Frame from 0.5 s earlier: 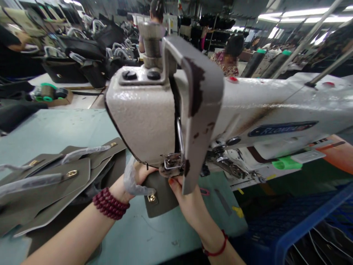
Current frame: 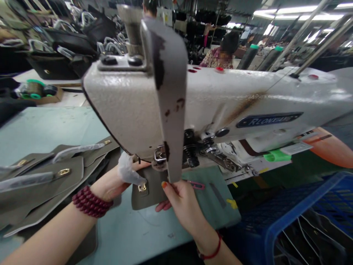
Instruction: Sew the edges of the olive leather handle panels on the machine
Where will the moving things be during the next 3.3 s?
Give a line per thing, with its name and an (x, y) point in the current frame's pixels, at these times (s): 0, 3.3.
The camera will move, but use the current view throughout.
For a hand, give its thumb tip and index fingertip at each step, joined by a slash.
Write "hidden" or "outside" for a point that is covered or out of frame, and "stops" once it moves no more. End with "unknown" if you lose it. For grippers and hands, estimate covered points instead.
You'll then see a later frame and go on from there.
olive leather panel with wrapped handle: (149, 188) (127, 177)
left hand: (149, 162)/(149, 154) (138, 184)/(138, 170)
right hand: (162, 182)/(161, 195) (155, 171)/(152, 188)

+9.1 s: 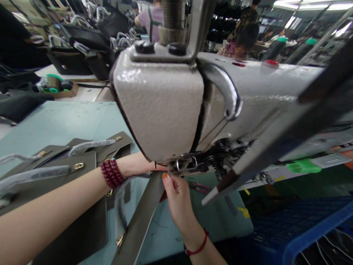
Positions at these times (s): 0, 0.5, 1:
olive leather panel with wrapped handle: (141, 217) (153, 221) (171, 221)
right hand: (165, 176)/(165, 191) (170, 176)/(176, 189) (173, 177)/(177, 190)

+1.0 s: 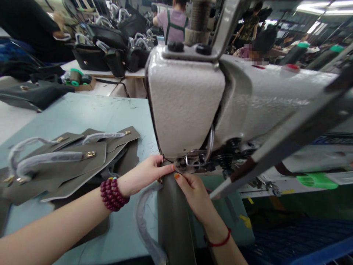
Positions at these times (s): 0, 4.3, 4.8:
olive leather panel with wrapped handle: (172, 217) (136, 170) (136, 170)
olive leather panel with wrapped handle: (58, 167) outside outside
left hand: (179, 170)/(181, 171) (3, 186)/(14, 183) unknown

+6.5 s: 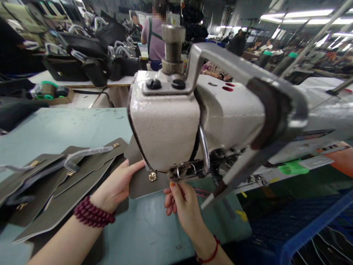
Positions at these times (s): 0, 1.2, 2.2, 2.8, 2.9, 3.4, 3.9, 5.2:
olive leather panel with wrapped handle: (135, 174) (135, 174) (135, 174) (135, 174) (135, 174) (135, 174) (101, 166) (91, 162)
olive leather panel with wrapped handle: (148, 175) (148, 175) (142, 176) (140, 204) (143, 209) (146, 206) (146, 206) hidden
pink thread snips: (202, 194) (202, 194) (202, 194) (202, 194) (202, 194) (197, 194) (213, 198) hidden
left hand: (153, 160)/(153, 156) (153, 180)/(148, 195) (152, 181)/(138, 205) (167, 204)/(170, 229) (172, 203)/(176, 228) (148, 213)/(157, 201) (95, 160)/(98, 160) unknown
right hand: (172, 181)/(164, 195) (171, 180)/(163, 195) (167, 177)/(155, 196) (173, 179)/(177, 201) (173, 177)/(179, 198) (199, 195)/(198, 187) (211, 203)/(208, 197) (200, 188)/(194, 185)

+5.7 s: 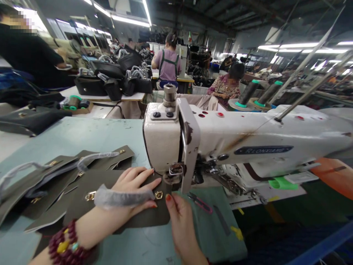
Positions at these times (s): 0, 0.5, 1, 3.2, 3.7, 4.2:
olive leather panel with wrapped handle: (119, 200) (117, 202) (119, 197) (124, 190) (130, 178) (123, 190)
left hand: (153, 203)/(160, 183) (155, 202)/(159, 183) (157, 191)/(159, 179) unknown
right hand: (168, 195)/(161, 207) (170, 192)/(163, 204) (171, 188)/(164, 202) (169, 186)/(164, 200) (168, 182)/(162, 195) (168, 184)/(163, 198)

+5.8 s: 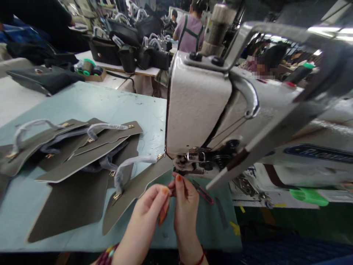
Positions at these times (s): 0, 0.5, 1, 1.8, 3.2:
olive leather panel with wrapped handle: (135, 190) (130, 189) (142, 212) (159, 216) (159, 196)
right hand: (178, 175)/(170, 178) (163, 168)/(159, 178) (169, 173)/(169, 187) (173, 206)/(165, 219) (177, 170)/(171, 182)

